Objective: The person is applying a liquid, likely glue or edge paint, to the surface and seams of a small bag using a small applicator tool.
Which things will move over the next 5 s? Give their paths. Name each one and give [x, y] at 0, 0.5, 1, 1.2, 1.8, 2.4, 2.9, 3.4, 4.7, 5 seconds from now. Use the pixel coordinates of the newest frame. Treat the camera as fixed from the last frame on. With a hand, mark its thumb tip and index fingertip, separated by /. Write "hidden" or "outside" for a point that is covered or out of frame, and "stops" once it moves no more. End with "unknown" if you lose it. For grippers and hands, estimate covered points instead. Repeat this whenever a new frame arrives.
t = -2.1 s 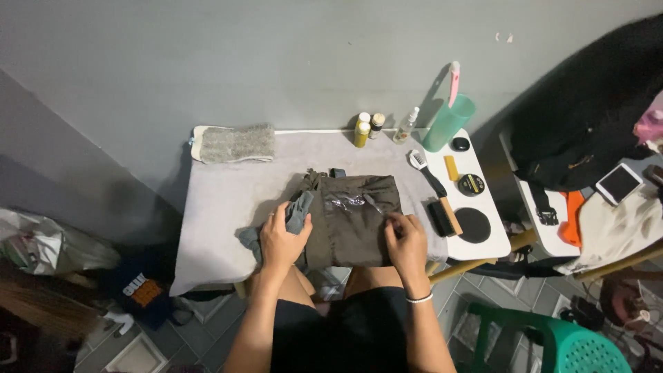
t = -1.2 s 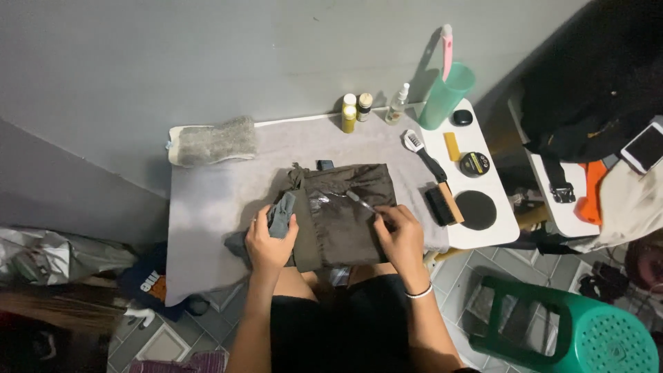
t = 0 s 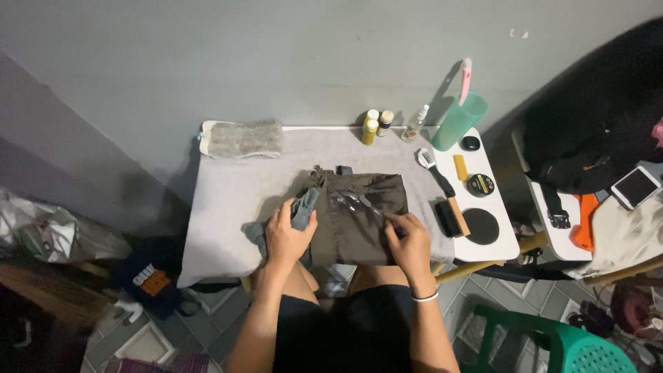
small clear toothbrush: [377, 210] [363, 211] [369, 208] [370, 209] [375, 210] [363, 212] [359, 211] [363, 208] [358, 210] [354, 212]
right hand: [388, 224]/[385, 217] [377, 226]/[375, 220] [380, 220]/[375, 212] [383, 220]/[378, 215] [387, 223]/[383, 217] [374, 225]/[370, 221] [373, 223]/[368, 218] [374, 219]/[370, 211] [370, 222]/[365, 213] [367, 221]/[362, 214]

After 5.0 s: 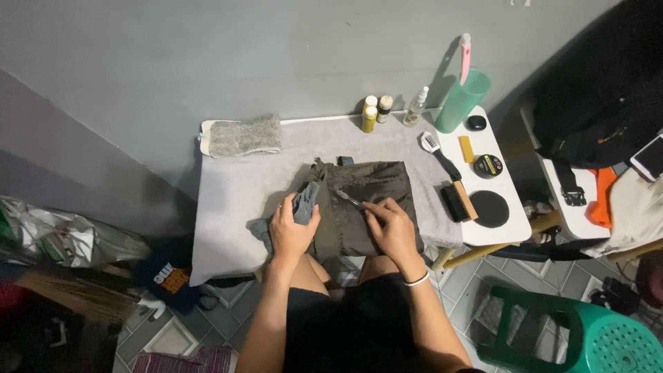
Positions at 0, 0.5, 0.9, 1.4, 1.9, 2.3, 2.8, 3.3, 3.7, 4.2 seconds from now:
blue-grey cloth: [300, 207] [301, 208] [301, 206] [300, 209] [305, 221] [378, 275] [370, 282] [360, 292] [282, 207] [284, 200]
left hand: [316, 207]/[296, 195] [316, 208]/[298, 196] [315, 206]/[297, 194] [315, 208]/[298, 194] [317, 222]/[305, 208] [377, 279]/[379, 263] [354, 255]/[349, 254] [381, 293]/[374, 289] [315, 207]/[313, 181] [317, 197]/[312, 182]

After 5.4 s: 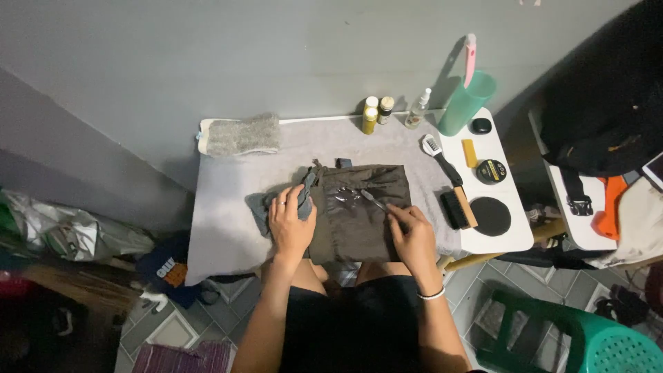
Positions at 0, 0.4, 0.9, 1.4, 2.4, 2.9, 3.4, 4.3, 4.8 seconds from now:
blue-grey cloth: [278, 203] [277, 202] [272, 203] [273, 203] [276, 202] [277, 203] [275, 203] [304, 214] [320, 207]
small clear toothbrush: [379, 205] [378, 209] [377, 204] [381, 203] [395, 202] [392, 209] [382, 208] [408, 174] [401, 172]
left hand: [307, 199]/[303, 186] [307, 200]/[302, 187] [307, 203]/[299, 187] [306, 202]/[299, 187] [304, 202]/[299, 188] [305, 201]/[300, 189] [304, 201]/[299, 189] [330, 207]/[334, 193] [365, 197]/[367, 195]
right hand: [392, 217]/[388, 207] [389, 220]/[384, 210] [389, 218]/[385, 206] [394, 216]/[389, 205] [403, 215]/[400, 205] [402, 220]/[398, 210] [394, 217]/[390, 209] [411, 194]/[408, 185] [403, 192]/[401, 184]

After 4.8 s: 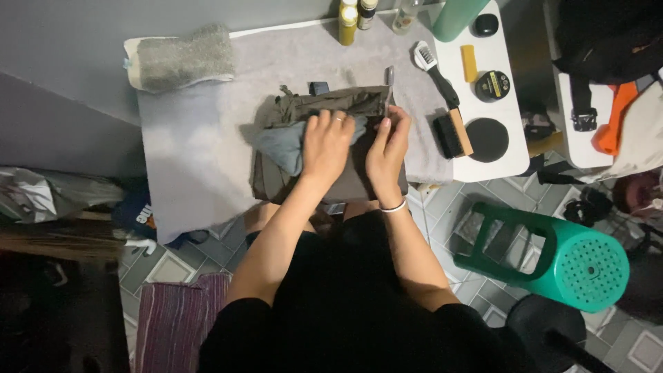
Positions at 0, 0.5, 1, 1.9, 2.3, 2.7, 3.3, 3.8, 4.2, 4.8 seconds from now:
blue-grey cloth: [295, 143] [249, 156] [281, 148] stops
small clear toothbrush: [390, 93] [384, 99] [399, 87] [395, 132] [398, 131] [389, 119] [380, 115] [385, 118] [382, 124] [407, 121]
left hand: [346, 127]/[349, 125] [285, 134]/[283, 124] [334, 146]/[338, 119] [338, 135]/[333, 109] [338, 139]/[331, 115] [338, 139]/[334, 121] [339, 141]/[335, 118] [339, 142]/[334, 120] stops
right hand: [391, 119]/[389, 109] [388, 124]/[387, 112] [402, 112]/[401, 101] [402, 146]/[399, 132] [407, 143]/[404, 134] [396, 131]/[393, 123] [385, 130]/[384, 124] [394, 130]/[391, 125] [394, 138]/[392, 132] [413, 138]/[412, 128]

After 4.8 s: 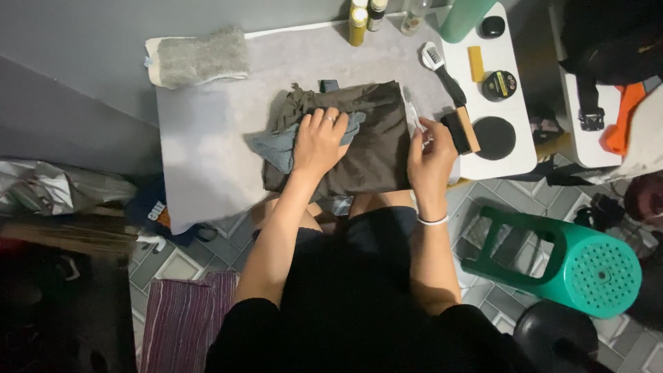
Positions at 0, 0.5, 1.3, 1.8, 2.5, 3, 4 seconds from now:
blue-grey cloth: [290, 142] [290, 141] [287, 131] [288, 129] [283, 104] [278, 108] [279, 113]
small clear toothbrush: [414, 114] [400, 123] [415, 126] [414, 76] [396, 55] [387, 43] [400, 104]
left hand: [348, 137]/[344, 118] [348, 135]/[348, 102] [337, 112]/[332, 95] [342, 111]/[338, 93] [305, 91]/[301, 75] [302, 93]/[297, 75] [302, 97]/[292, 82]
right hand: [421, 131]/[420, 121] [410, 140]/[405, 137] [410, 142]/[408, 146] [396, 88]/[406, 70] [388, 67]/[405, 86] [385, 60]/[386, 74] [404, 114]/[402, 96]

